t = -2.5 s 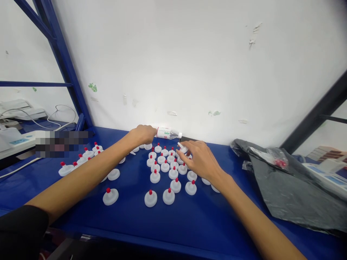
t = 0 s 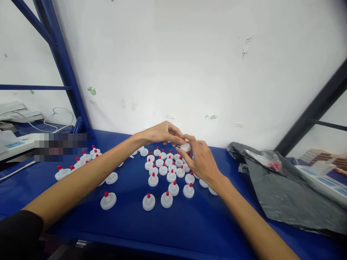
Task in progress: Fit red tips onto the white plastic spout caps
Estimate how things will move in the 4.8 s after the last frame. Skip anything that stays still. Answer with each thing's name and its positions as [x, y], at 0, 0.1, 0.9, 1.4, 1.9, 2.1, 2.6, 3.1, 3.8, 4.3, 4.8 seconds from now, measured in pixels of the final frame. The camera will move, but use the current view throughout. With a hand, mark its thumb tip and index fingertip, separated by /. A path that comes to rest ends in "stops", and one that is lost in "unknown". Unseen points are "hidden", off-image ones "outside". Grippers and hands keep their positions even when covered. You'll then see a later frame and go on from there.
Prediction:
white plastic spout cap: [185, 147] [185, 147] [197, 146] [202, 146] [202, 156] [201, 158] [200, 161] [200, 162] [198, 164] stops
small red tip: hidden hidden [196, 142] [200, 141] hidden hidden hidden hidden [197, 158] stops
left hand: [186, 144]/[184, 146] [186, 144]/[184, 145] [146, 142]/[146, 136] [143, 147]/[141, 144] [144, 146]/[141, 146] [145, 145]/[141, 146] [147, 145]/[142, 145] [146, 146]/[142, 146] [139, 152]/[143, 149] [140, 150]/[144, 145] unknown
right hand: [179, 150]/[180, 138] [179, 150]/[180, 139] [193, 147]/[193, 140] [197, 145]/[199, 140] [196, 156]/[196, 150] [196, 156]/[195, 153] [199, 157]/[198, 156] [201, 159]/[200, 158] [201, 157]/[196, 157] [202, 151]/[196, 154] [202, 151]/[196, 154]

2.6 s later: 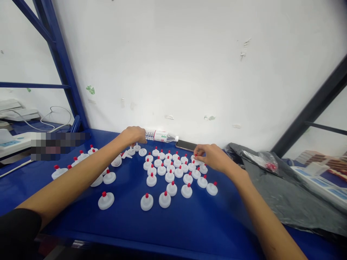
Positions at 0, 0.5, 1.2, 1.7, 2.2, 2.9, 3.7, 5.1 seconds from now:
white plastic spout cap: hidden hidden hidden hidden hidden [149, 138] [182, 144] [180, 146]
left hand: [146, 145]/[140, 145] [145, 146]/[141, 146] [137, 152]/[141, 149] [138, 150]/[142, 145] unknown
right hand: [197, 158]/[196, 157] [199, 159]/[198, 158] [199, 157]/[194, 158] [200, 151]/[194, 154] [200, 152]/[194, 154] [196, 145]/[191, 144] [180, 148]/[180, 140] [177, 151]/[178, 143]

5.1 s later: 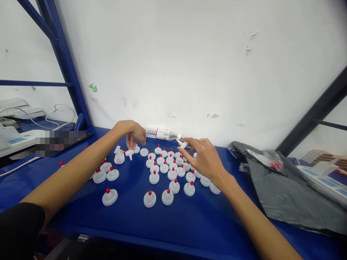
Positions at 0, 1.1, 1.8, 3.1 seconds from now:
white plastic spout cap: [183, 144] [182, 146] [136, 175] [156, 171]
small red tip: hidden hidden [133, 166] [143, 169]
left hand: [147, 147]/[144, 146] [129, 150]/[134, 150] [135, 169]/[145, 164] [145, 168]/[156, 164]
right hand: [180, 149]/[181, 141] [179, 150]/[180, 142] [145, 185]/[144, 163] [155, 177]/[161, 164]

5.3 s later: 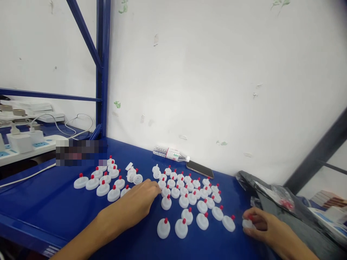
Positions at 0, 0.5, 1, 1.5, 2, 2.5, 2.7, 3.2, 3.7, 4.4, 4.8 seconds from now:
white plastic spout cap: [157, 174] [157, 174] [157, 174] [157, 174] [157, 172] [159, 168] [167, 171] [194, 199] [195, 213] [202, 229] [200, 244]
small red tip: [250, 217] [256, 223] stops
small red tip: hidden hidden hidden hidden hidden hidden [164, 174] [173, 188] [187, 211] [187, 215] [196, 212]
right hand: [246, 226]/[245, 221] [258, 233]/[255, 220] [239, 225]/[239, 217] [223, 216]/[223, 212] [229, 217]/[223, 213] [231, 217]/[224, 213] [219, 214]/[211, 207] [190, 200]/[178, 189] [183, 216]/[179, 198] outside/[181, 205] outside/[172, 227]

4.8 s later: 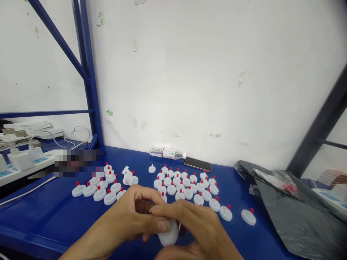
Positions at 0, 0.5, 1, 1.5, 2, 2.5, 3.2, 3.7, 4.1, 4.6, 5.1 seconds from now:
white plastic spout cap: [169, 232] [184, 208] [250, 215] [244, 231] [241, 228] [245, 231] stops
white plastic spout cap: [152, 169] [152, 169] [152, 169] [152, 169] [152, 169] [152, 167] [194, 195] [206, 195] [204, 195] [183, 204] [182, 207]
small red tip: [170, 203] [181, 198] [247, 202] [241, 220] [244, 221] [247, 224] stops
left hand: [171, 227]/[164, 221] [176, 211]/[174, 212] [172, 207]/[168, 213] [172, 204]/[167, 211] [169, 188]/[166, 193] [153, 166]/[155, 162] [192, 186]/[190, 191] [136, 171]/[136, 170] [139, 165]/[141, 167] [166, 198]/[169, 201] [168, 205]/[171, 207]
right hand: outside/[152, 221] [174, 221]/[172, 197] [245, 215]/[243, 198] [248, 241]/[241, 229] [248, 236]/[237, 222] [253, 232]/[252, 221] [188, 197]/[184, 179] [199, 198]/[196, 185] [197, 197]/[194, 185] [174, 213]/[171, 195] [170, 220]/[167, 191]

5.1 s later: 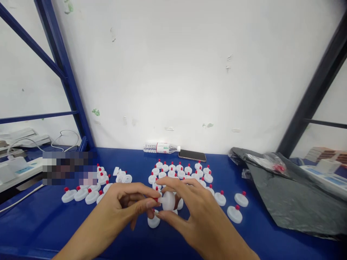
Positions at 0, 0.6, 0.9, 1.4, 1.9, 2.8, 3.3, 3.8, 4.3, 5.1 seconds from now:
white plastic spout cap: [168, 201] [150, 184] [139, 202] stops
white plastic spout cap: [127, 179] [127, 179] [127, 179] [127, 179] [125, 181] [165, 188] [169, 183] [168, 183] [168, 184] [159, 205]
white plastic spout cap: [120, 177] [120, 177] [120, 177] [120, 177] [120, 177] [120, 177] [121, 181] [134, 176] [134, 176] hidden
small red tip: [156, 199] [139, 183] [137, 196] [140, 198] stops
small red tip: hidden hidden hidden hidden hidden hidden hidden hidden [115, 189] [147, 187]
left hand: [157, 200]/[161, 202] [146, 185]/[145, 185] [139, 196]/[139, 197] [129, 175]/[129, 172] [127, 179]/[130, 180] [135, 171]/[137, 172] [117, 172]/[127, 167] [115, 170]/[121, 171] [115, 183]/[119, 178] [148, 190]/[147, 185]
right hand: [160, 214]/[155, 186] [161, 201]/[162, 168] [170, 192]/[165, 170] [170, 191]/[163, 173] [172, 189]/[164, 173] [162, 196]/[157, 180] [167, 191]/[164, 175] [166, 191]/[164, 175] [166, 192]/[163, 177] [163, 206]/[156, 208]

